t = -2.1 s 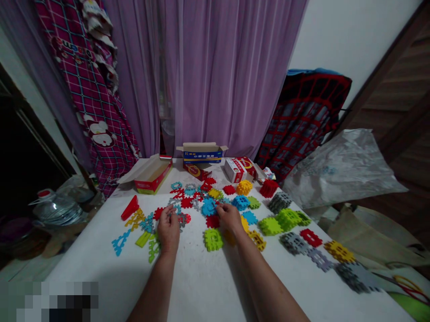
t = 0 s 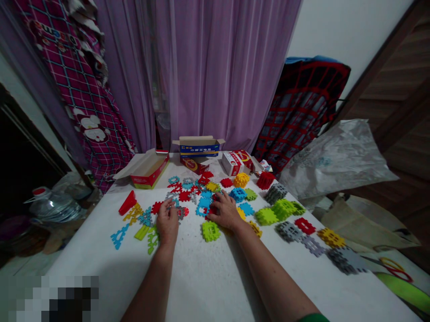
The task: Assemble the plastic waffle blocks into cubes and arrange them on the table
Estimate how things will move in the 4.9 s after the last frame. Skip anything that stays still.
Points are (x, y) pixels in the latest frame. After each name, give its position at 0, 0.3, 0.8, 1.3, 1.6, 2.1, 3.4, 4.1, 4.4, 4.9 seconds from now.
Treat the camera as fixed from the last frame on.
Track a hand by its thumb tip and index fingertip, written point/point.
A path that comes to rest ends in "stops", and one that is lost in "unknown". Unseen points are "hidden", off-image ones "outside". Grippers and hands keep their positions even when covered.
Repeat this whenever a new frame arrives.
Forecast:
solid blue waffle piece: (209, 203) (208, 204) hidden hidden hidden (247, 209) stops
left hand: (172, 207)/(171, 200) (172, 206)/(172, 199) (173, 207)/(172, 199) (173, 206)/(172, 200) (173, 205)/(172, 200) (187, 211)/(190, 207) (201, 234)/(203, 233) (199, 212)/(202, 205) (201, 210)/(203, 207) (194, 197)/(195, 197)
right hand: (208, 217)/(210, 208) (207, 218)/(209, 208) (238, 198)/(243, 198) (242, 196)/(246, 196) (241, 196)/(246, 195) (235, 221)/(230, 219) (221, 237)/(216, 232) (230, 233)/(224, 233) stops

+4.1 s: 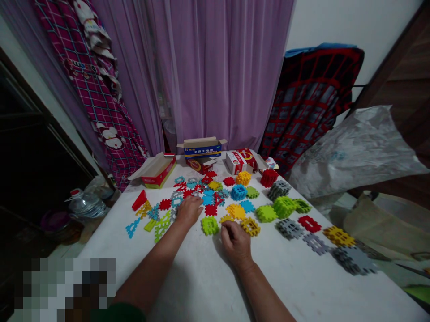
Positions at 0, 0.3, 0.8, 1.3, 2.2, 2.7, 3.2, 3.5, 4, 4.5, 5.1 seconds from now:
solid red waffle piece: (211, 210) (211, 210) (211, 210) (211, 210) (198, 199) (207, 200) (206, 201) (206, 201) (206, 201) (210, 186) (229, 179)
solid blue waffle piece: (208, 199) (208, 199) (203, 205) (198, 213) stops
left hand: (200, 208)/(203, 203) (203, 207)/(205, 204) (195, 195)/(197, 195) (193, 209)/(193, 210) (193, 197)/(193, 200) (206, 204)/(204, 204) (199, 219)/(197, 210) (199, 221)/(199, 211) (205, 207)/(202, 201) (211, 193)/(206, 186) (229, 183)/(224, 179)
right hand: (225, 228)/(220, 227) (226, 226)/(221, 225) (226, 226)/(220, 224) (226, 225)/(222, 225) (226, 224)/(222, 224) (227, 224)/(224, 223) (228, 224)/(224, 224) (228, 225)/(225, 224) (229, 224)/(227, 223) (251, 233)/(249, 234) (275, 219)/(271, 233)

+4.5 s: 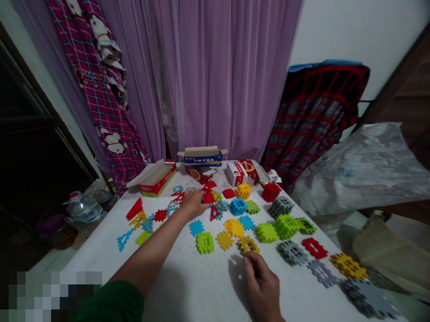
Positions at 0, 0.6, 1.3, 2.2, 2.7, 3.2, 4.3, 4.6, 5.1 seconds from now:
solid red waffle piece: (208, 198) (229, 190) (229, 192) (229, 192) (229, 192) (229, 192) hidden hidden hidden
solid red waffle piece: hidden hidden hidden (186, 204) (190, 206) (190, 211) (229, 189) stops
left hand: (208, 205)/(205, 197) (229, 195)/(224, 190) (231, 195)/(224, 190) (187, 211)/(187, 204) (187, 199)/(188, 200) (190, 219)/(189, 206) (232, 193)/(224, 190) (233, 194)/(224, 190) (208, 187)/(208, 184)
right hand: (248, 256)/(246, 256) (275, 241)/(271, 256) (273, 239)/(269, 254) (270, 239)/(268, 252) stops

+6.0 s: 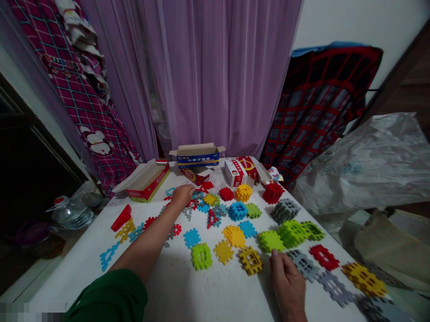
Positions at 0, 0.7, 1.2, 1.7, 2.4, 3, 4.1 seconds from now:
red slotted waffle piece: (199, 194) (196, 216) (195, 214) (193, 223) (200, 220) stops
red slotted waffle piece: hidden hidden hidden (192, 204) (192, 204) (192, 204) (181, 209)
left hand: (194, 190)/(196, 191) (194, 211)/(190, 217) (190, 209)/(192, 206) (187, 222)/(190, 217) (194, 224)/(191, 225) (187, 208)/(190, 207) (176, 203)/(175, 208)

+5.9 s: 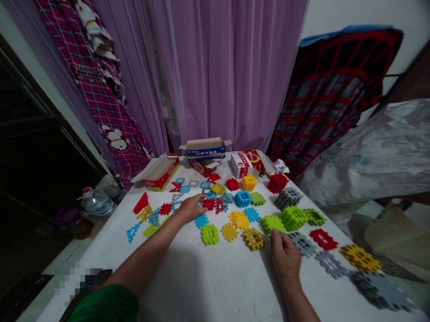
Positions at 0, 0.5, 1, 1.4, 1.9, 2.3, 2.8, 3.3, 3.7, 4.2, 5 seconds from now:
solid red waffle piece: (165, 208) (165, 208) (165, 208) (165, 208) (165, 208) (165, 208) (165, 209) (162, 197) (192, 202) (191, 202) (224, 178)
left hand: (205, 210)/(205, 198) (202, 210)/(204, 197) (202, 210)/(207, 198) (203, 211)/(209, 199) (204, 211)/(208, 199) (178, 192)/(181, 189) (165, 216)/(167, 209) (161, 197)/(164, 197) (187, 197)/(188, 197) (188, 207)/(190, 197) (226, 184)/(219, 179)

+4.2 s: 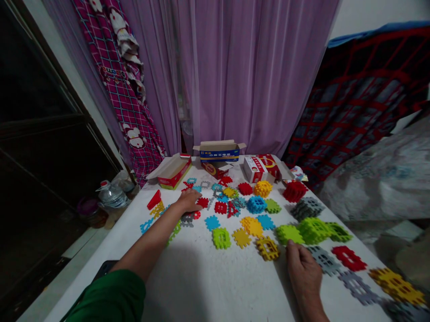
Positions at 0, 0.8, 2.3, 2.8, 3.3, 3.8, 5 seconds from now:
solid red waffle piece: (202, 203) (238, 182) (246, 188) stops
gray square frame piece: (205, 184) (205, 184) (205, 184) (209, 189) (214, 194) (205, 193) (205, 199)
left hand: (200, 208)/(202, 198) (239, 187)/(231, 182) (231, 182)/(228, 180) (209, 190)/(214, 190) (216, 200)/(213, 191) (200, 193)/(200, 196) (205, 200)/(203, 201)

